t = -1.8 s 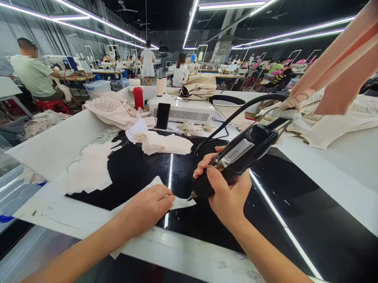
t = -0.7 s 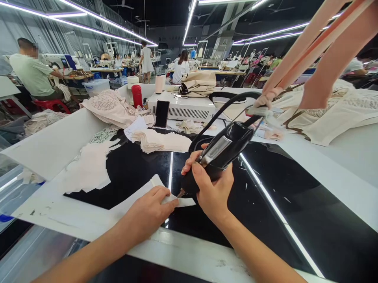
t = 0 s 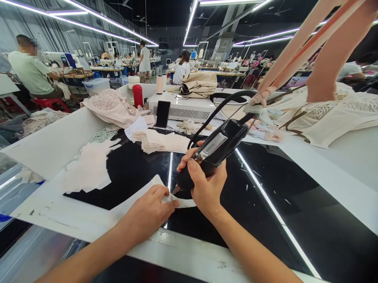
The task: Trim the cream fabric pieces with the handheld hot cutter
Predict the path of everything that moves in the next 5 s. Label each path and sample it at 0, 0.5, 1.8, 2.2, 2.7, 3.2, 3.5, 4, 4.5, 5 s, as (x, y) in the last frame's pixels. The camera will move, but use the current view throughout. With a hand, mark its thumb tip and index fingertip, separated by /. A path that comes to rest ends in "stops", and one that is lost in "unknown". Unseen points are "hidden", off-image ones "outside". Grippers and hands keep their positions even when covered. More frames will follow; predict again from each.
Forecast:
black handheld hot cutter: (213, 153) (223, 147) (280, 121) stops
cream fabric piece: (145, 197) (147, 197) (162, 135) (163, 139) (163, 140) (170, 140) (166, 140) stops
cream fabric piece: (89, 167) (89, 167) (89, 167) (89, 167) (89, 167) (89, 167) (89, 167) (89, 167) (83, 170) (50, 177)
left hand: (170, 205)/(178, 202) (167, 197)/(174, 195) (154, 121)/(154, 120) (155, 131)/(151, 129) (158, 128)/(159, 126) (159, 138)/(159, 132) (121, 133)/(122, 134) (98, 155)/(94, 153) (93, 152)/(89, 150) (95, 140)/(97, 143)
right hand: (185, 157)/(197, 148) (195, 154)/(203, 148) (173, 127)/(175, 129) (170, 131)/(172, 129) (163, 139)/(163, 134) (163, 148)/(160, 145) (160, 169)/(152, 167) (150, 189)/(141, 193) (147, 197)/(137, 204) (141, 181)/(136, 174)

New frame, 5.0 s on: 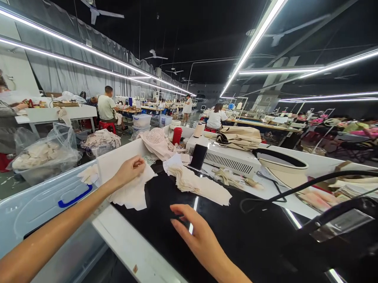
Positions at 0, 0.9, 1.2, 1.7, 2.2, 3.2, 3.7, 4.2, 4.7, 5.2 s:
cream fabric piece: (133, 186) (177, 223) (179, 221) (179, 227) (195, 233) (188, 230) (182, 225) stops
left hand: (145, 166)/(144, 168) (190, 207)/(180, 212) (190, 204)/(181, 211) (192, 203)/(180, 213) (209, 266)/(207, 243) (182, 242)/(179, 235) (185, 240)/(187, 240) (185, 244)/(190, 245) stops
right hand: (175, 218)/(170, 208) (186, 216)/(184, 222) (179, 232)/(189, 244) (177, 242)/(190, 254) (216, 220)/(202, 209) (222, 235)/(212, 227) (213, 235)/(214, 226) stops

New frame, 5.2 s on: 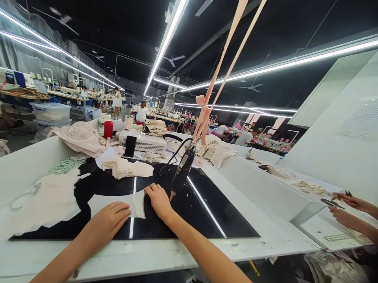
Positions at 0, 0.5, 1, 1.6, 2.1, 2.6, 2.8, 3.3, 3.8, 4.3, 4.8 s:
black handheld hot cutter: (183, 169) (183, 169) (183, 169) (183, 169) (183, 169) (184, 167) (185, 168) (192, 175) (196, 177) (197, 178) (194, 176)
cream fabric piece: (119, 204) (120, 203) (120, 202) (123, 202) (133, 202) (137, 201) (137, 201) (140, 200) (143, 200) stops
left hand: (126, 217)/(132, 214) (124, 215)/(131, 213) (125, 211)/(132, 205) (131, 214)/(139, 206) (144, 216)/(149, 207) (151, 219)/(158, 208) (153, 221)/(159, 209) (158, 220)/(159, 214) (160, 216)/(157, 217) (164, 216)/(163, 220) (165, 214)/(165, 218)

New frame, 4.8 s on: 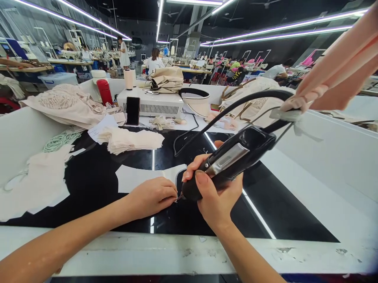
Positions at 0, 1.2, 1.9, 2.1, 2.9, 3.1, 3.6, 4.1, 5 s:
black handheld hot cutter: (229, 161) (230, 160) (229, 160) (233, 159) (230, 157) (227, 157) (222, 164) (252, 155) (244, 158)
cream fabric piece: (148, 178) (147, 177) (148, 177) (147, 178) (148, 178) (148, 178) (149, 181) (145, 196) (142, 195)
left hand: (175, 197)/(176, 202) (172, 201)/(177, 200) (171, 204)/(176, 201) (170, 202)/(176, 200) (172, 202)/(176, 199) (172, 202)/(176, 199) (169, 201)/(174, 197) (165, 219)/(171, 217) (182, 203)/(187, 197)
right hand: (192, 168)/(209, 161) (191, 169)/(215, 148) (192, 167)/(215, 146) (197, 164)/(215, 148) (194, 163)/(212, 149) (194, 163)/(210, 150) (191, 171)/(207, 157) (219, 155)/(236, 155) (212, 160)/(230, 156)

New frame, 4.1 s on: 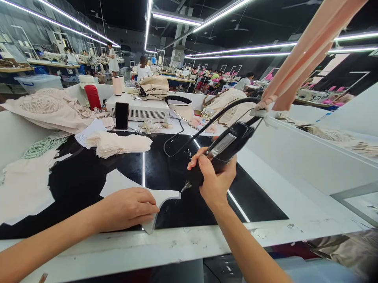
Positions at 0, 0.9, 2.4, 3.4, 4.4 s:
black handheld hot cutter: (220, 152) (215, 154) (220, 154) (217, 157) (206, 151)
left hand: (153, 215)/(158, 213) (169, 200)/(173, 194) (169, 198)/(174, 193) (159, 197)/(166, 197) (161, 197)/(167, 198)
right hand: (196, 153)/(209, 153) (191, 157)/(204, 153) (194, 157)/(206, 154) (191, 162)/(204, 154) (184, 155)/(196, 144)

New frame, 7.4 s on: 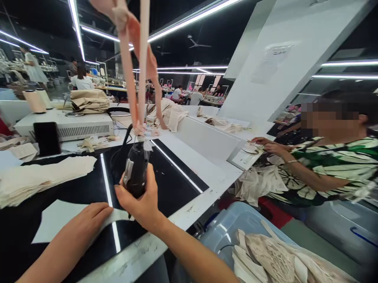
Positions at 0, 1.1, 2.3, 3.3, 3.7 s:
black handheld hot cutter: (135, 171) (145, 168) (137, 158) (133, 162) (127, 171)
cream fabric piece: hidden (93, 212) (93, 212) (91, 212) (85, 216)
right hand: (117, 186)/(133, 173) (123, 180)/(135, 166) (118, 168)/(129, 162) (112, 170)/(125, 163) (104, 186)/(123, 172)

